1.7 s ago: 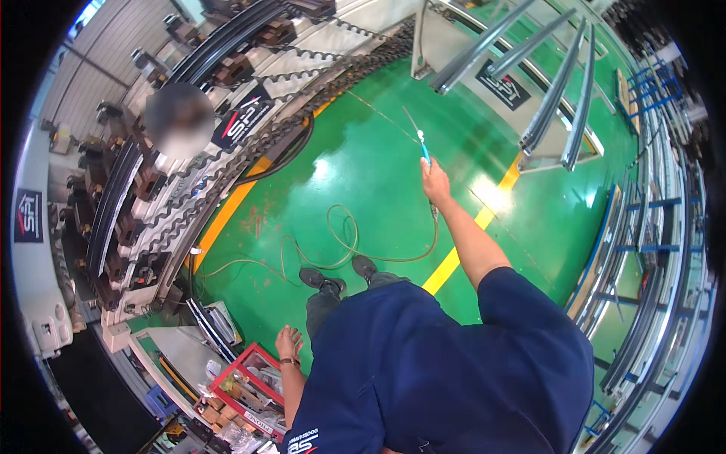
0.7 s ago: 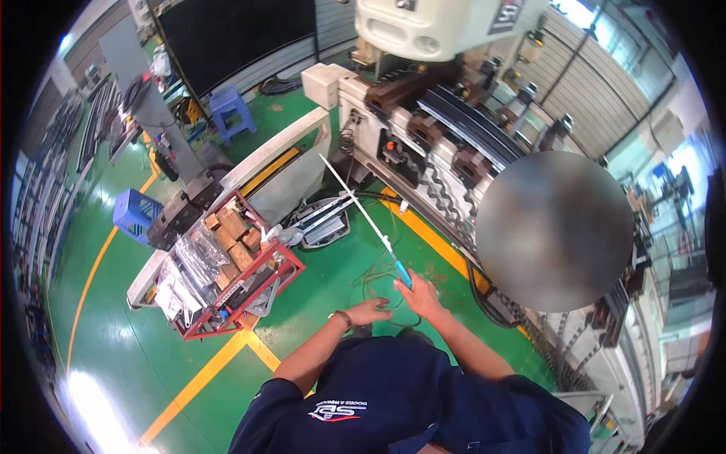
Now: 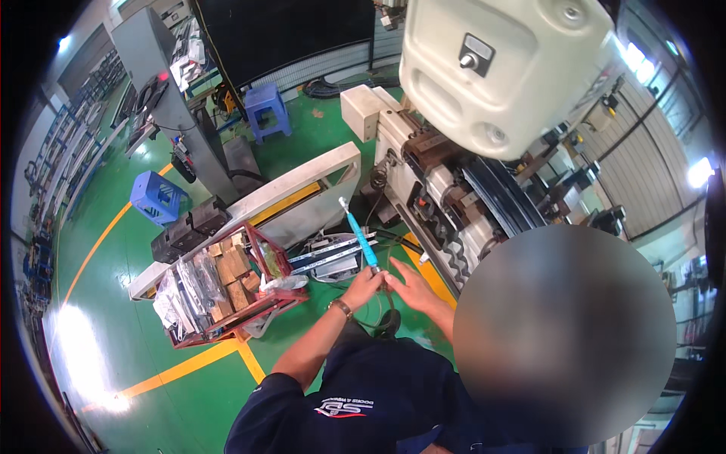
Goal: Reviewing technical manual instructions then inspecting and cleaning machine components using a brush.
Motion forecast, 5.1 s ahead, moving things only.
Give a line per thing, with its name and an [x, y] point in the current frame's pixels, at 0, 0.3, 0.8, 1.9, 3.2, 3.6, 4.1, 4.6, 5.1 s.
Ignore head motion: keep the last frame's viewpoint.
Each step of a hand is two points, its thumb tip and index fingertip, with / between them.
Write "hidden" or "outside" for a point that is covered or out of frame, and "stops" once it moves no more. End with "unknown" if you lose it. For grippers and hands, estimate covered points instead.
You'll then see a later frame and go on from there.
teal air blow gun with long nozzle and hose: [363, 242] [357, 200] [295, 148] [308, 168] stops
black aluminium profile with white Schüco tape: [504, 196] [504, 196] [504, 196] [504, 196] [587, 266] [600, 223] [573, 172] [556, 159] [553, 154]
left hand: [383, 276]/[382, 278] [379, 237]/[381, 239] [308, 169]/[304, 172] [486, 257]/[494, 229] [634, 274]/[630, 260] [631, 222]/[629, 219] [582, 155]/[579, 159] [579, 159]/[576, 165] [582, 163]/[581, 169]
right hand: [389, 278]/[395, 259] [383, 241]/[387, 227] [426, 338]/[429, 341] [519, 312]/[512, 311] [604, 290]/[600, 288] [627, 260]/[624, 264] [602, 160]/[605, 164] [584, 147]/[586, 151] [578, 143]/[581, 145]

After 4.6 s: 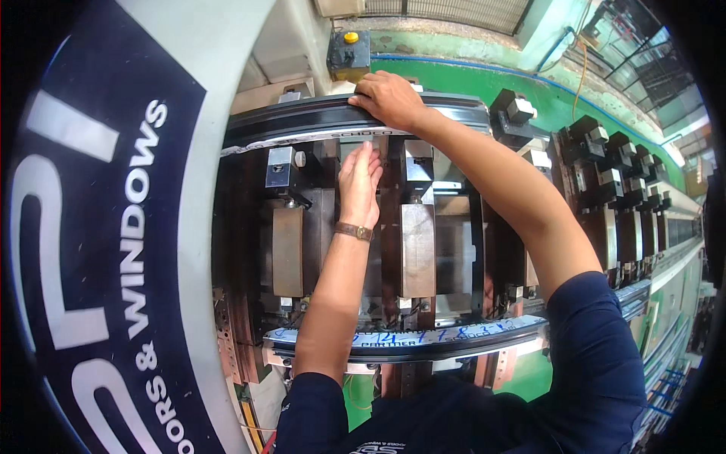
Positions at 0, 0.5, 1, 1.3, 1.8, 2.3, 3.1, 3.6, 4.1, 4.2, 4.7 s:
black aluminium profile with white Schüco tape: [346, 118] [336, 125] [328, 122] [326, 120] [339, 118] [334, 119] [321, 114] [359, 110] [318, 117] stops
left hand: [365, 144]/[371, 145] [377, 131]/[385, 140] [374, 132]/[381, 137] [367, 130]/[371, 136] [364, 125]/[365, 132] [346, 121]/[350, 127] [326, 121]/[332, 127] [322, 120]/[329, 126] [341, 120]/[349, 127] [345, 121]/[352, 128] [378, 149]/[371, 149]
right hand: [351, 101]/[363, 96] [336, 104]/[346, 93] [315, 108]/[322, 95] [307, 109]/[313, 95] [568, 189]/[577, 172] [566, 368]/[557, 369] [563, 335]/[564, 329] [558, 329]/[556, 324] [533, 379]/[524, 379] [515, 392]/[506, 394] [488, 428]/[482, 425]

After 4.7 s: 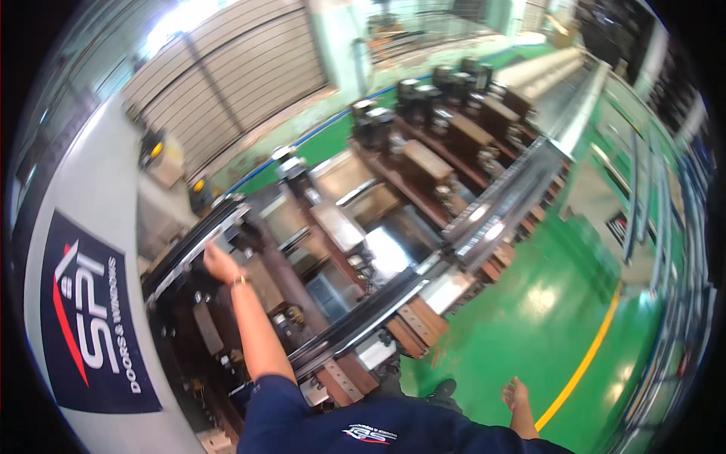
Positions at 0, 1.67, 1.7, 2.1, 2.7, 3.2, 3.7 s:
left hand: [218, 237]/[223, 240] outside outside outside unknown
right hand: [517, 381]/[513, 383] outside outside outside outside unknown

